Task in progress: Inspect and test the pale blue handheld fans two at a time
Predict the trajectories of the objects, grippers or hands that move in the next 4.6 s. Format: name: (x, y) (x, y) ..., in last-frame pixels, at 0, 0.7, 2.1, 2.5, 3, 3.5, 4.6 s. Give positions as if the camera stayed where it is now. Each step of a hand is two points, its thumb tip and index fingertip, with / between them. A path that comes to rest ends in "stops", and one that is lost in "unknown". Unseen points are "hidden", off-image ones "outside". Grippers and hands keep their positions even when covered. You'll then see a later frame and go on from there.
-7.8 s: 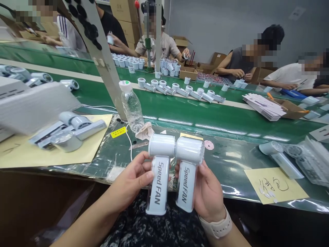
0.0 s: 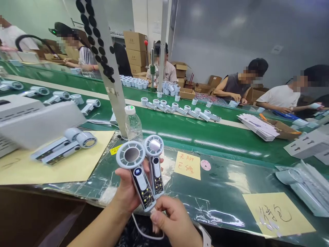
pale blue handheld fan: (137, 173) (138, 172) (140, 188) (141, 168) (143, 182) (148, 177) (148, 181)
pale blue handheld fan: (156, 163) (151, 161) (156, 161) (187, 185) (183, 191) stops
white charging cable: (141, 233) (140, 236) (132, 170) stops
left hand: (121, 172)/(149, 173) (125, 173)/(146, 172) (138, 192)/(146, 176) (130, 170)/(153, 157) (149, 197)/(157, 173) (148, 194)/(158, 170) (152, 188)/(158, 178)
right hand: (151, 211)/(154, 222) (152, 201)/(153, 212) (164, 186)/(168, 164) (183, 188)/(180, 181) (175, 208)/(174, 189) (176, 201)/(175, 184) (179, 195)/(174, 184)

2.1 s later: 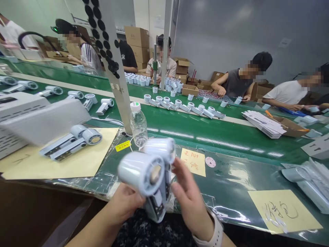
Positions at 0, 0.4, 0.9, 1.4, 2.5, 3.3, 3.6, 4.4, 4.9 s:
pale blue handheld fan: (148, 184) (148, 165) (151, 178) (154, 173) (154, 177) (159, 178) (164, 188) (166, 191) (170, 192)
pale blue handheld fan: (162, 158) (193, 181) (189, 187) (188, 185) (188, 187) (188, 185) (185, 190) (196, 198) (196, 195)
left hand: (146, 188)/(153, 172) (138, 167)/(158, 154) (157, 193)/(164, 170) (156, 190)/(164, 166) (160, 184)/(164, 174) (159, 174)/(163, 174) (164, 187)/(165, 176) (163, 185)/(176, 187) (170, 190)/(174, 175)
right hand: (171, 183)/(174, 160) (190, 184)/(186, 177) (183, 203)/(181, 185) (183, 197)/(181, 180) (186, 191)/(180, 180) (190, 177)/(182, 186) (194, 182)/(179, 179) (203, 181)/(189, 194) (203, 178)/(193, 174)

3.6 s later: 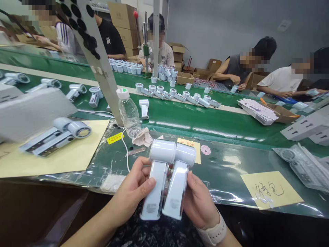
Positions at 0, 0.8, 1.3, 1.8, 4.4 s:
pale blue handheld fan: (157, 177) (159, 180) (163, 181) (165, 180) (84, 177)
pale blue handheld fan: (179, 178) (190, 185) (190, 182) (188, 182) (252, 191)
left hand: (156, 177)/(158, 166) (155, 175)/(169, 176) (162, 179)/(167, 164) (162, 179)/(166, 167) (121, 169)/(122, 163)
right hand: (188, 170)/(172, 168) (197, 168)/(183, 181) (198, 166)/(188, 162) (190, 168)/(180, 166) (223, 182)/(214, 174)

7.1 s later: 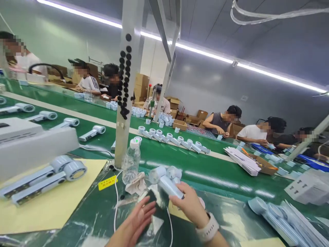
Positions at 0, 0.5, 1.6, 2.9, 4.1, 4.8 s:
pale blue handheld fan: (175, 177) (153, 208) (140, 203) (171, 209) (179, 226) (180, 225)
pale blue handheld fan: (166, 183) (168, 220) (127, 217) hidden (162, 218) (164, 216)
white charging cable: (116, 213) outside outside (140, 215) stops
left hand: (141, 201)/(155, 197) (130, 200)/(148, 208) (102, 209)/(129, 214) unknown
right hand: (169, 198)/(168, 192) (166, 215)/(164, 213) outside (163, 239)/(162, 212) (176, 240)/(168, 233) (177, 230)/(170, 231)

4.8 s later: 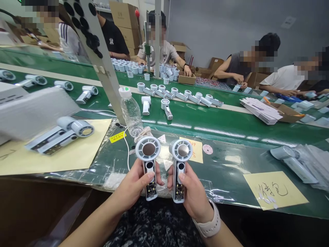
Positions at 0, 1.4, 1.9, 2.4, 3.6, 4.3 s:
pale blue handheld fan: (180, 168) (189, 172) (208, 176) (247, 184) (181, 175) (194, 179)
pale blue handheld fan: (149, 166) (154, 162) (151, 157) (154, 163) (155, 176) (162, 176)
left hand: (155, 170)/(157, 166) (160, 169)/(156, 166) (160, 163)/(154, 159) (157, 161)/(155, 158) (152, 159)/(167, 173) (162, 173)/(166, 162)
right hand: (179, 171)/(172, 170) (184, 172)/(180, 166) unknown

